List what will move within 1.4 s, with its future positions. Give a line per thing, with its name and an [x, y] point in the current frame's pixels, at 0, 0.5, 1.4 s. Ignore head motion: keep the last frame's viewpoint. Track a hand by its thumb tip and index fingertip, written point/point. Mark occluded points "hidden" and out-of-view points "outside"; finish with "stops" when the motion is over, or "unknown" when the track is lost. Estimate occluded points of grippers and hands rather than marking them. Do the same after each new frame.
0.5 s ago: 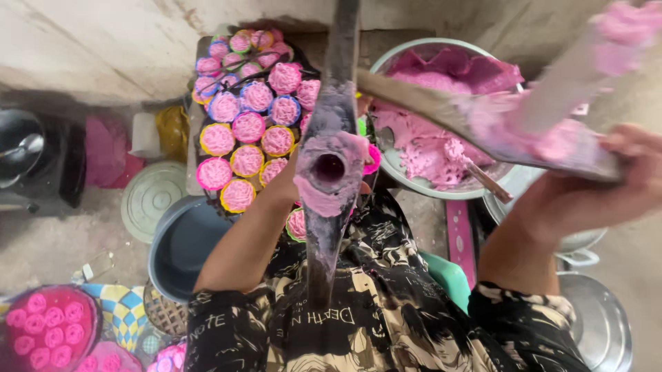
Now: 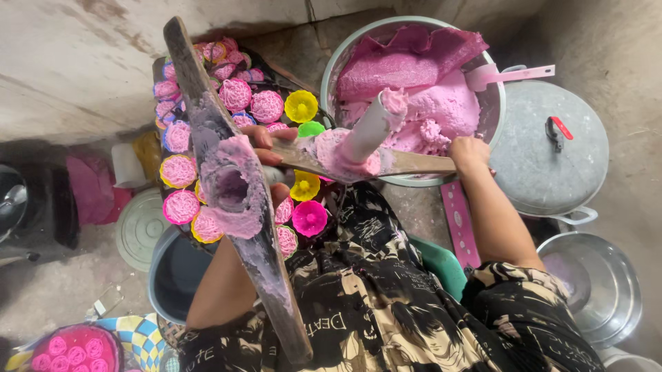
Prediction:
wooden dough press with cylindrical barrel: [232, 189] [250, 204] [289, 192]
wooden-handled press plunger: [354, 155] [348, 191] [348, 191]
dough-covered spoon with brown handle: [445, 143] [468, 135] [453, 137]
left hand: [288, 187]/[277, 158] [298, 203]/[293, 175] [314, 211]/[311, 184]
right hand: [456, 154]/[459, 152] [458, 134]/[460, 139] [470, 139]/[468, 138]

